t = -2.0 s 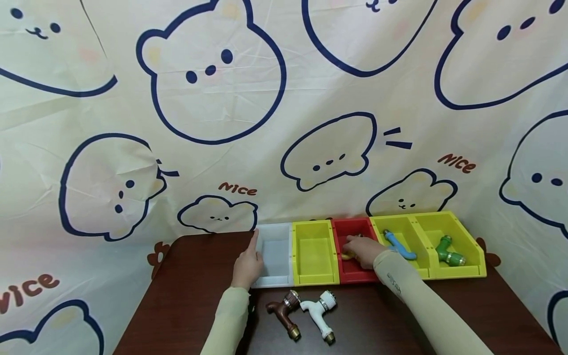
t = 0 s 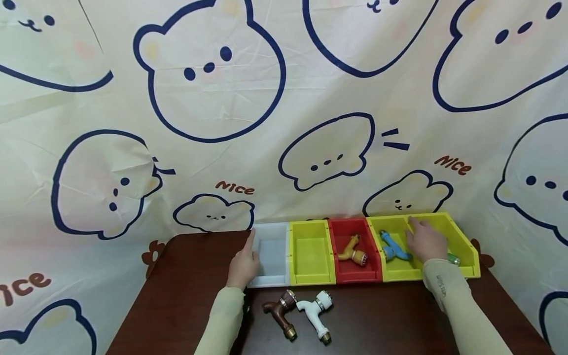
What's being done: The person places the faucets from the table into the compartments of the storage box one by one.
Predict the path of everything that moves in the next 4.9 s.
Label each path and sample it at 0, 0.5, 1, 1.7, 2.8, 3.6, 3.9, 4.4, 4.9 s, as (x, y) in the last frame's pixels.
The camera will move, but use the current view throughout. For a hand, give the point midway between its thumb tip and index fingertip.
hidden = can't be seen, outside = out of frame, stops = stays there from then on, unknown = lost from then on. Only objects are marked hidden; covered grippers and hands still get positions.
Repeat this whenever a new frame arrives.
white faucet: (313, 312) (313, 312) (313, 312) (319, 315) (321, 320) (315, 283) (313, 268) (314, 254) (313, 248)
left hand: (249, 240) (264, 239) (318, 300) (327, 328) (324, 340) (316, 304) (313, 289) (314, 272) (312, 264)

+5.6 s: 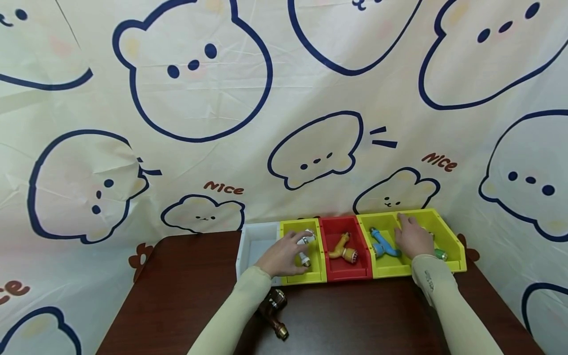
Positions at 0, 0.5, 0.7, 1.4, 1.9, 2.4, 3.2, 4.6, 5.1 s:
left hand: (302, 265) (303, 265) (302, 265) (300, 266) (301, 266) (302, 266) (303, 266) (280, 303) (284, 318)

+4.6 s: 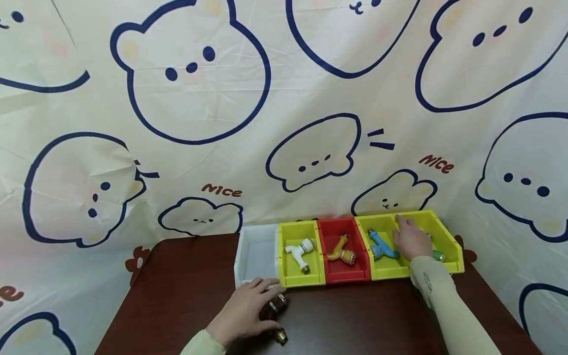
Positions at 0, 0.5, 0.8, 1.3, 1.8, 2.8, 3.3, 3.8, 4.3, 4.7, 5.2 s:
brown faucet: (272, 312) (274, 319) (276, 318) (277, 317) (268, 293) (257, 264) (258, 260) (258, 261) (261, 260) stops
left hand: (279, 306) (283, 321) (286, 322) (286, 320) (276, 295) (263, 267) (265, 262) (265, 264) (267, 259) (268, 253) (266, 254)

